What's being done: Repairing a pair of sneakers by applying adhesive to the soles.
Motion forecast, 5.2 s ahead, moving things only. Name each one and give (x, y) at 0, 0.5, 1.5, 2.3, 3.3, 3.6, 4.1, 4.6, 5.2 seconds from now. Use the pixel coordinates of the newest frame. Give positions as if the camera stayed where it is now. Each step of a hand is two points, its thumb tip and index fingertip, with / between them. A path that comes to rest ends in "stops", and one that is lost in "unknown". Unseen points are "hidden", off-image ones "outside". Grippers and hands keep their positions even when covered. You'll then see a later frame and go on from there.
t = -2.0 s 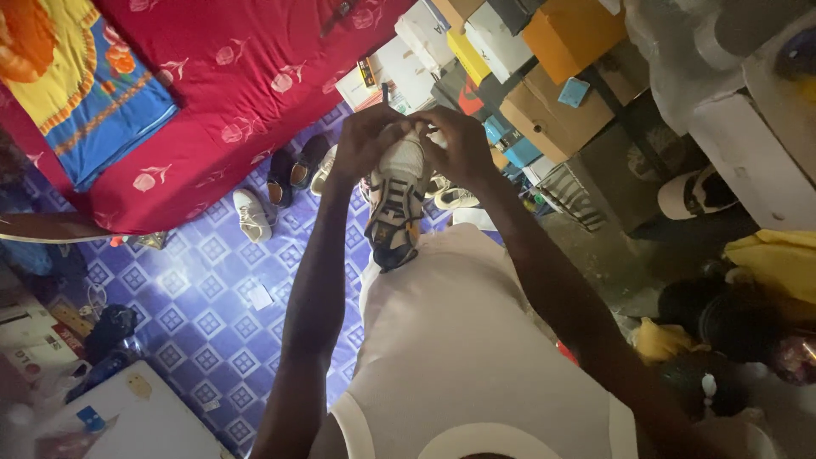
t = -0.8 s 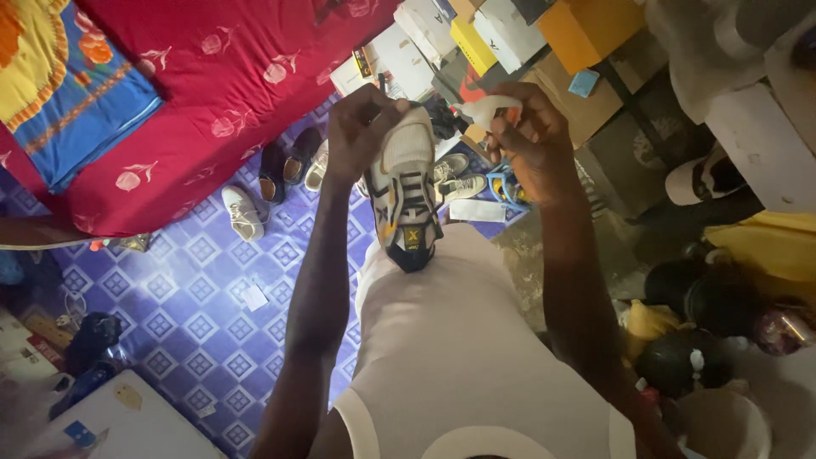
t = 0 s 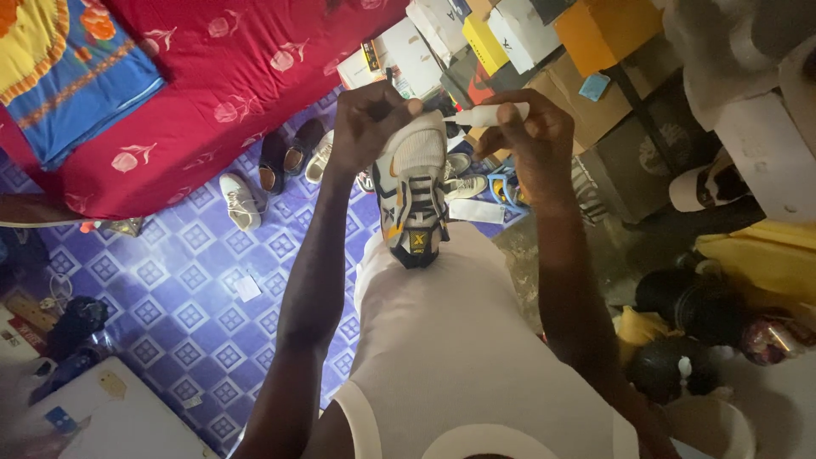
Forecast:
small white glue bottle: (492, 115) (462, 109) (445, 108) (450, 106) (455, 109) (456, 108) (457, 113) (472, 123) (482, 139)
left hand: (417, 105)/(405, 118) (403, 108)/(398, 118) (419, 101)/(395, 121) (415, 101)/(398, 118) (408, 100)/(397, 114) (412, 101)/(398, 113) (417, 106)/(403, 118) (415, 110)/(402, 123) (414, 113)/(390, 129)
right hand: (504, 111)/(490, 101) (452, 118)/(459, 97) (432, 117)/(440, 96) (437, 115)/(443, 96) (442, 114)/(448, 95) (443, 114)/(450, 95) (445, 118)/(451, 101) (455, 127)/(467, 112) (489, 137)/(480, 131)

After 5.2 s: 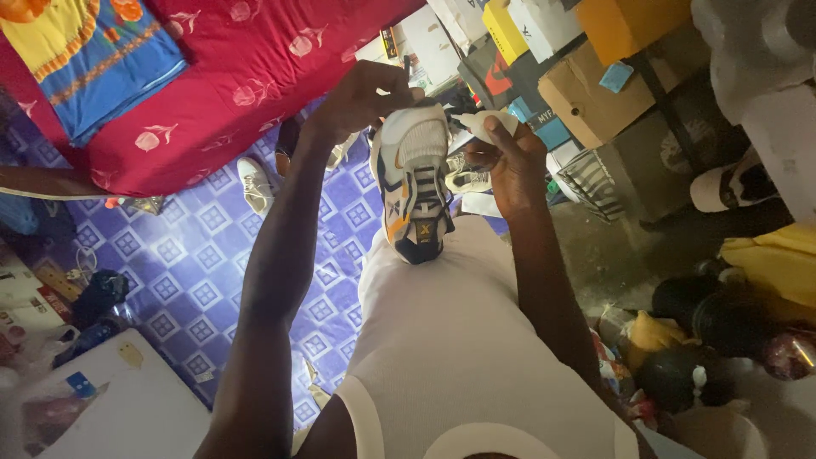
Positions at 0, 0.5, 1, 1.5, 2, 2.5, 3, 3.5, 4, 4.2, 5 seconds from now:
white, black and orange sneaker: (412, 182) (408, 186) (408, 188) (408, 185) (426, 177) (479, 159) (506, 146) (518, 164) (535, 152) (549, 150) (502, 128)
small white glue bottle: (488, 125) (487, 131) (492, 136) (502, 154) (528, 176) (592, 174) (654, 167) (613, 149) (605, 141) (609, 138) (599, 142)
left hand: (419, 96)/(395, 112) (412, 101)/(390, 115) (413, 103)/(397, 116) (405, 99)/(400, 110) (439, 126)/(427, 106) (494, 94)/(491, 90) (480, 61)/(485, 43) (463, 73)/(518, 74) (552, 100)/(523, 49) (590, 107)/(558, 48) (552, 86)/(530, 27)
right hand: (495, 122)/(487, 117) (496, 130)/(486, 124) (502, 135)/(493, 128) (523, 148)/(504, 139) (547, 179)/(536, 164) (618, 180)/(600, 160) (679, 168)/(656, 152) (638, 143)/(615, 130) (627, 134)/(599, 126) (634, 133)/(605, 122) (628, 141)/(599, 128)

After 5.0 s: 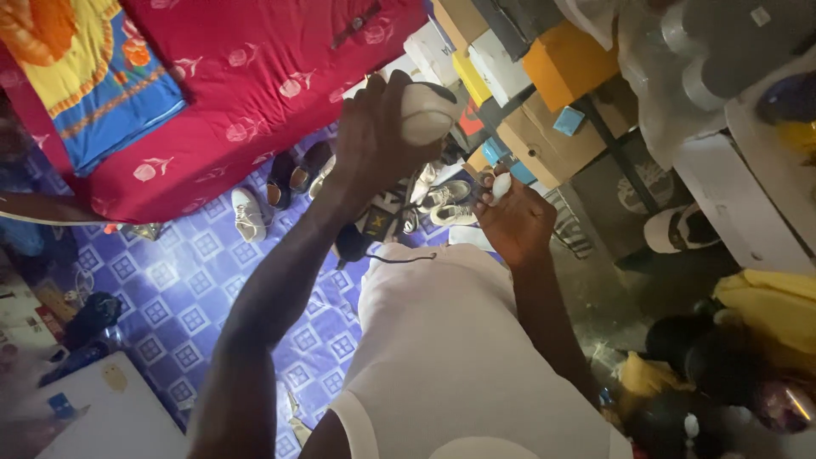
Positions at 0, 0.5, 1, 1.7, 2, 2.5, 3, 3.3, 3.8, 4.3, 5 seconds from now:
white, black and orange sneaker: (395, 172) (356, 179) (336, 202) (308, 271) (287, 277) (279, 283) (299, 280) (297, 271) (294, 265) (273, 275) (283, 259)
small white glue bottle: (501, 185) (484, 182) (469, 185) (407, 201) (384, 200) (373, 224) (388, 195) (382, 188) (377, 196) (345, 236) (345, 167)
left hand: (441, 135)/(408, 85) (400, 136)/(373, 70) (380, 147)/(351, 94) (354, 266)/(350, 190) (340, 268)/(328, 194) (327, 287)/(318, 206) (338, 242)/(343, 187) (334, 237)/(345, 165) (332, 243)/(331, 180) (319, 276)/(322, 187) (317, 216)/(307, 165)
right hand: (526, 185)/(501, 172) (506, 179)/(484, 165) (489, 183)/(471, 169) (372, 209)/(373, 181) (347, 219)/(355, 195) (344, 232)/(343, 213) (365, 170)/(366, 175) (357, 159)/(361, 165) (354, 163)/(364, 165) (319, 200)/(338, 191) (350, 159)/(349, 148)

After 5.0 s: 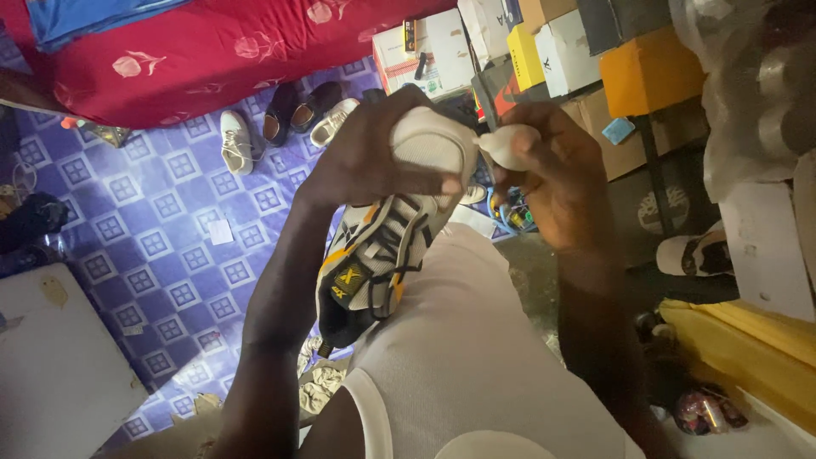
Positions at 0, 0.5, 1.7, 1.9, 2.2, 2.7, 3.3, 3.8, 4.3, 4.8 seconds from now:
white, black and orange sneaker: (395, 227) (391, 228) (381, 239) (380, 238) (380, 234) (385, 228) (381, 219) (379, 226) (376, 229) (368, 220)
small white glue bottle: (507, 145) (513, 135) (520, 127) (521, 125) (524, 121) (531, 125) (506, 126) (491, 131) (496, 148) (504, 144)
left hand: (454, 190)/(439, 128) (452, 184)/(417, 114) (446, 192)/(413, 118) (445, 195)/(412, 117) (446, 189)/(413, 119) (448, 181)/(419, 110) (443, 172)/(411, 102) (440, 177)/(410, 114) (438, 181)/(410, 117) (418, 158)/(395, 114)
right hand: (532, 140)/(509, 123) (499, 140)/(511, 115) (497, 123)/(509, 105) (497, 125)/(508, 98) (499, 120)/(511, 94) (501, 125)/(520, 102) (483, 119)/(499, 102) (468, 125)/(488, 97) (470, 147)/(488, 124) (513, 142)/(514, 119)

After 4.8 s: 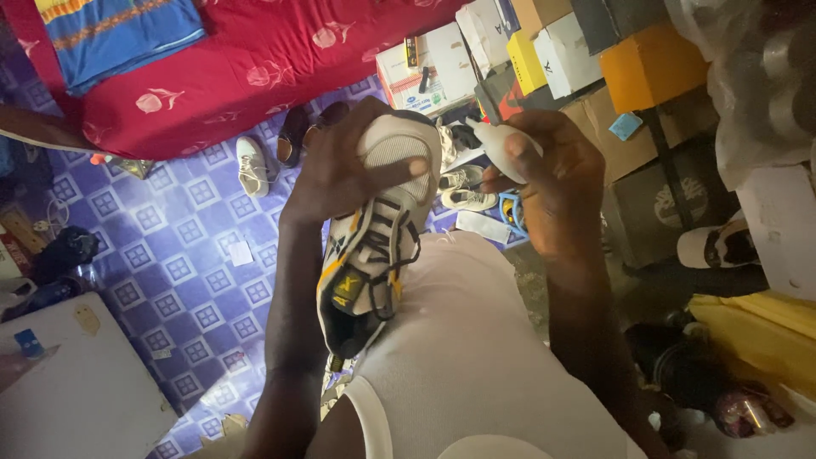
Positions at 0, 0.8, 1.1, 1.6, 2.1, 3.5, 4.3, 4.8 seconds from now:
white, black and orange sneaker: (380, 229) (366, 239) (364, 244) (358, 244) (352, 243) (368, 254) (347, 256) (332, 274)
small white glue bottle: (505, 148) (475, 143) (449, 140) (432, 144) (422, 147) (429, 159) (493, 147) (496, 153)
left hand: (423, 167)/(399, 127) (398, 164)/(395, 135) (395, 168)/(393, 135) (390, 170)/(388, 137) (386, 167)/(383, 134) (413, 187)/(403, 146) (372, 182)/(373, 140) (357, 197)/(349, 153)
right hand: (513, 145)/(513, 124) (459, 152)/(471, 124) (427, 150)/(443, 122) (412, 153)/(422, 129) (406, 158)/(410, 136) (408, 168)/(413, 150) (481, 154)/(492, 129) (484, 162)/(495, 138)

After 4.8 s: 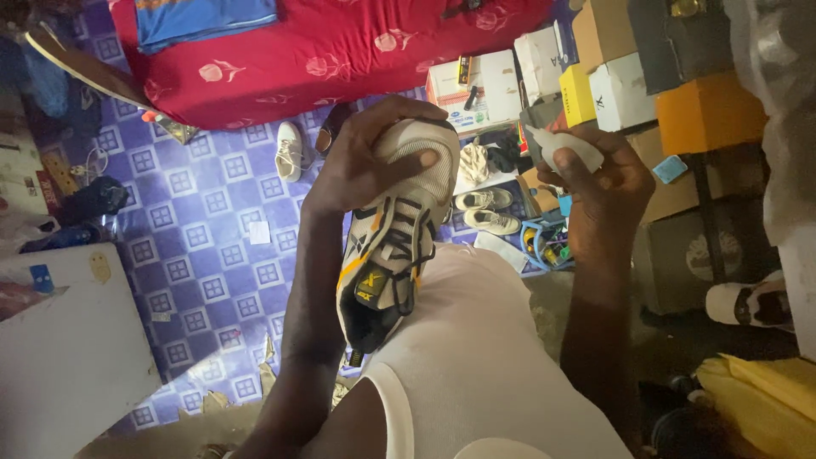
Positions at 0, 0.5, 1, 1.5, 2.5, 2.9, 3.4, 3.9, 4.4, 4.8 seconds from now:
white, black and orange sneaker: (395, 232) (384, 242) (387, 252) (392, 255) (533, 264) (572, 278) (587, 282) (568, 277) (567, 202) (589, 193)
small white glue bottle: (567, 150) (563, 154) (557, 172) (566, 182) (751, 170) (733, 143) (737, 141) stops
left hand: (436, 161)/(437, 119) (429, 172)/(428, 125) (427, 179)/(429, 133) (427, 183)/(434, 137) (568, 197)/(576, 160) (599, 205)/(611, 169) (615, 210)/(620, 165) (596, 203)/(601, 165) (593, 122)/(595, 78) (609, 119)/(609, 75)
right hand: (560, 153)/(573, 134) (560, 155)/(571, 136) (552, 173)/(559, 157) (569, 186)/(561, 161) (718, 172)/(736, 168) (713, 147)/(740, 141) (708, 148)/(740, 132) (667, 178)/(706, 175) (617, 193)/(644, 171) (648, 122)/(674, 63)

